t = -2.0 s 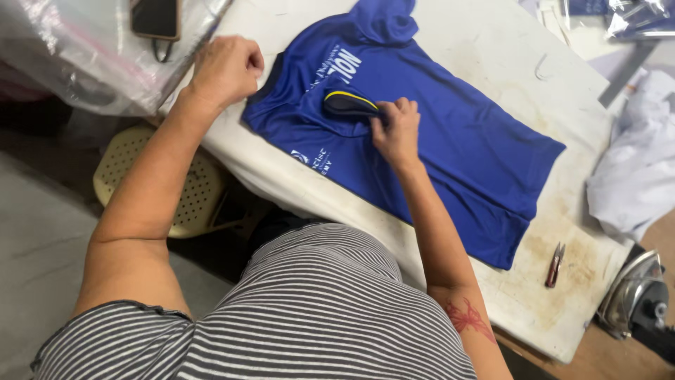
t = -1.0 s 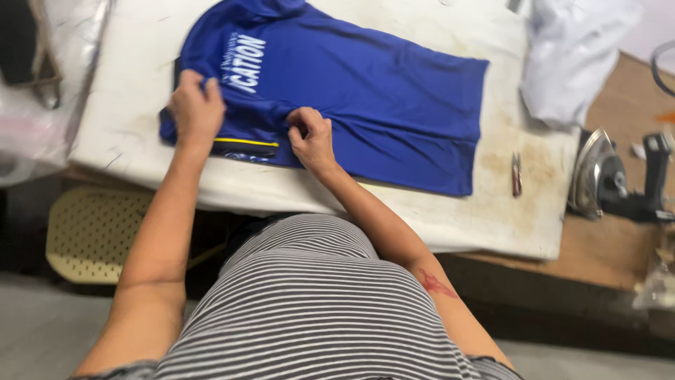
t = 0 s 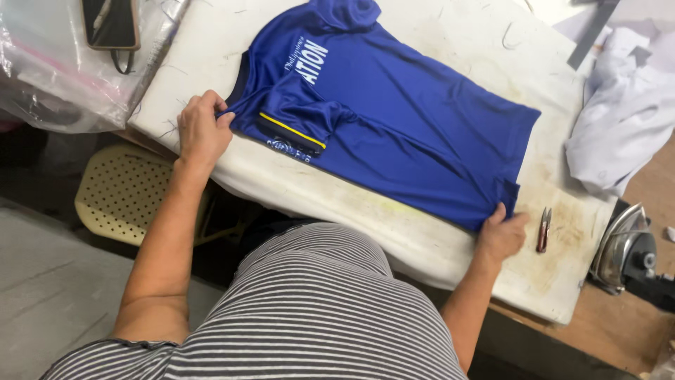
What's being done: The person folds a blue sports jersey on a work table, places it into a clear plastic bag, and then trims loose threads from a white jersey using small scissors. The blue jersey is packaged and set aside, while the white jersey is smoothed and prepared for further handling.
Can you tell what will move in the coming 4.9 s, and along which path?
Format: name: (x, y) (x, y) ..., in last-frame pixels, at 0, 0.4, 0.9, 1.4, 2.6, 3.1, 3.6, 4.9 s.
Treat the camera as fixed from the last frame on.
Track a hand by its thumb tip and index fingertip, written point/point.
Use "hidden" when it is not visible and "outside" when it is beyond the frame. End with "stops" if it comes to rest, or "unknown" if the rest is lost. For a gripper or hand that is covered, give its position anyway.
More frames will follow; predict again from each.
blue sports jersey: (380, 118) (376, 134) (383, 138) (378, 131) (380, 133) (385, 134) (386, 144) (372, 154)
left hand: (230, 115)/(219, 108) (253, 63)/(243, 47) outside outside outside outside (332, 31)/(352, 17) (292, 58)/(278, 54)
right hand: (498, 205)/(513, 218) (524, 175)/(534, 163) (418, 17)/(427, 9) outside (384, 12)/outside (414, 26)/outside (548, 169)/(546, 166) (510, 173)/(521, 175)

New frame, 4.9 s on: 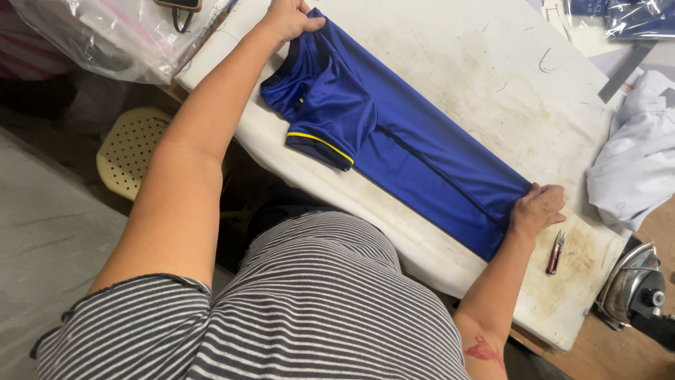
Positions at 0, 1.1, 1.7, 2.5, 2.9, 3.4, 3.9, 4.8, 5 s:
blue sports jersey: (395, 137) (394, 147) (390, 146) (389, 148) (390, 147) (409, 127) (411, 131) (415, 142) (413, 136)
left hand: (334, 17)/(320, 12) (271, 93)/(270, 84) (302, 140)/(308, 129) (315, 125)/(337, 115) (344, 52)/(353, 42) (260, 111)/(259, 98) (261, 114)/(255, 101) (305, 102)/(291, 98) (311, 103)/(304, 98)
right hand: (535, 182)/(546, 185) (495, 235)/(522, 239) (506, 219)/(507, 217) (412, 152)/(411, 137) (523, 216)/(525, 210) (500, 225)/(511, 227) (507, 227)/(526, 221) (493, 210)/(493, 212) (369, 152)/(385, 144)

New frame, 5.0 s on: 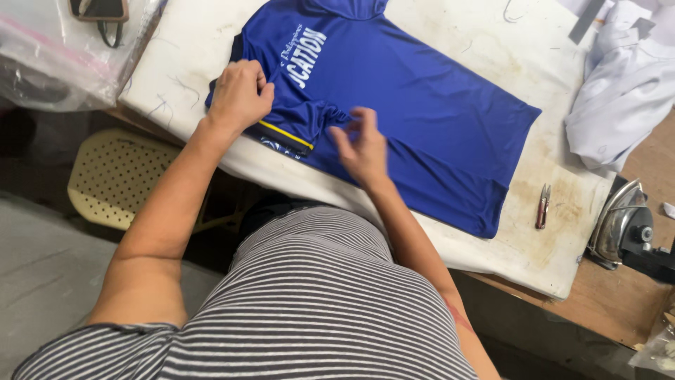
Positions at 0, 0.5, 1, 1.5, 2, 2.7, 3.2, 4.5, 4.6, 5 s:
blue sports jersey: (385, 106) (375, 109) (379, 115) (366, 124) (371, 118) (367, 131) (370, 135) (368, 139) (371, 143) (353, 139)
left hand: (269, 88)/(261, 84) (258, 67)/(249, 36) (257, 62)/(256, 40) outside (297, 4)/(319, 0) (269, 7)/(254, 15) (246, 82)/(274, 59) unknown
right hand: (340, 131)/(355, 119) (412, 138)/(417, 133) (487, 184)/(518, 176) (522, 114)/(529, 107) (537, 141)/(543, 149) (506, 143)/(511, 149) (449, 162)/(461, 143) (308, 141)/(300, 111) (343, 152)/(338, 126) (478, 207)/(479, 204)

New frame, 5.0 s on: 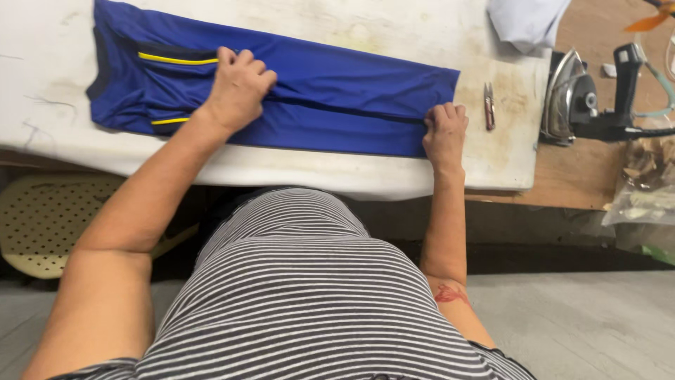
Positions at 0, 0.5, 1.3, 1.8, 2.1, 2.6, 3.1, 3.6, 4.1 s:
blue sports jersey: (280, 93) (285, 93) (250, 80) (253, 71) (255, 72) (193, 65) outside (243, 20) (233, 14)
left hand: (260, 89)/(269, 86) (255, 95)/(270, 90) (318, 102)/(315, 85) (384, 158)/(397, 143) (380, 127)/(383, 121) (138, 91)/(116, 82) (134, 27)/(133, 15) (200, 80)/(191, 76) (285, 73)/(264, 38)
right hand: (429, 122)/(429, 118) (434, 110)/(448, 109) (333, 45)/(338, 36) (406, 57)/(380, 45) (381, 47)/(374, 40) outside outside (306, 35)/(317, 40) (226, 2)/outside

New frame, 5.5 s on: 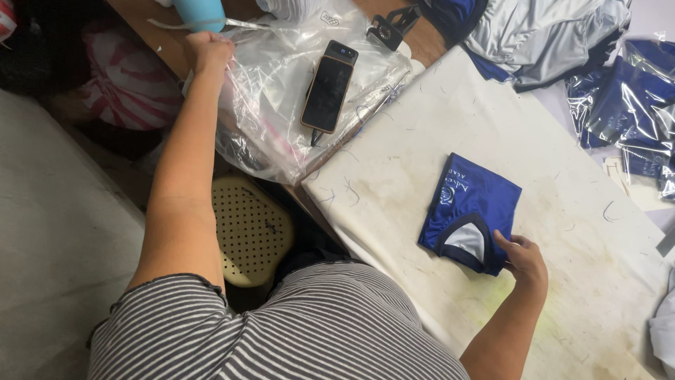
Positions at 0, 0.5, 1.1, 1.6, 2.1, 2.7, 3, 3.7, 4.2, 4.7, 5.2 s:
blue sports jersey: (470, 213) (495, 276) (515, 289) (515, 289) (515, 289) (515, 289) (515, 289) (518, 290) (540, 333) (527, 319) (521, 295)
clear plastic bag: (269, 53) (349, 121) (447, 203) (378, 216) (425, 173) (441, 160) (441, 163) (443, 168) (463, 176) (479, 177) (483, 171)
right hand: (495, 232)/(500, 240) (513, 303)/(520, 302) (553, 248)/(536, 239) (455, 213)/(454, 214) (465, 207)/(481, 186) (491, 184)/(487, 189) (518, 170)/(516, 177) (539, 277)/(549, 280) (519, 287)/(526, 271) (500, 273)/(501, 260) (499, 237)/(514, 235)

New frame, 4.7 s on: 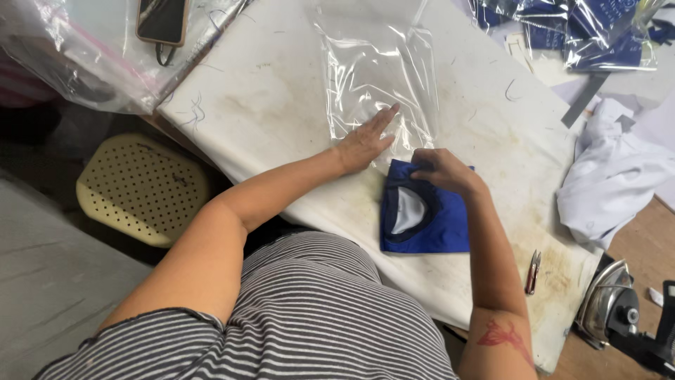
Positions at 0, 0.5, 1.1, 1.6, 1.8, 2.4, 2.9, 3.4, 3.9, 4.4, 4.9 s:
blue sports jersey: (427, 208) (414, 184) (409, 155) (411, 177) (412, 174) (386, 52) (379, 34) (371, 67) (367, 76) (367, 108) (367, 108)
clear plastic bag: (377, 79) (379, 71) (363, 67) (409, 86) (407, 82) (388, 70) (381, 66) (368, 96) (366, 99) (365, 127) (365, 135)
left hand: (379, 145)/(393, 132) (378, 140)/(402, 122) (354, 153)/(377, 141) (364, 159)/(387, 145) (365, 167)/(384, 136) (345, 145)/(351, 96) (343, 149)/(337, 99) (329, 141)/(335, 93) (363, 105)/(371, 69) (336, 150)/(354, 126) (337, 151)/(357, 130)
right hand: (415, 176)/(415, 164) (405, 139)/(419, 133) (428, 105)/(452, 106) (429, 175)/(449, 162) (390, 205)/(396, 178) (368, 87)/(367, 54) (353, 80)/(351, 50) (386, 140)/(379, 126) (389, 84)/(399, 49) (323, 188)/(324, 183) (352, 227)/(352, 222)

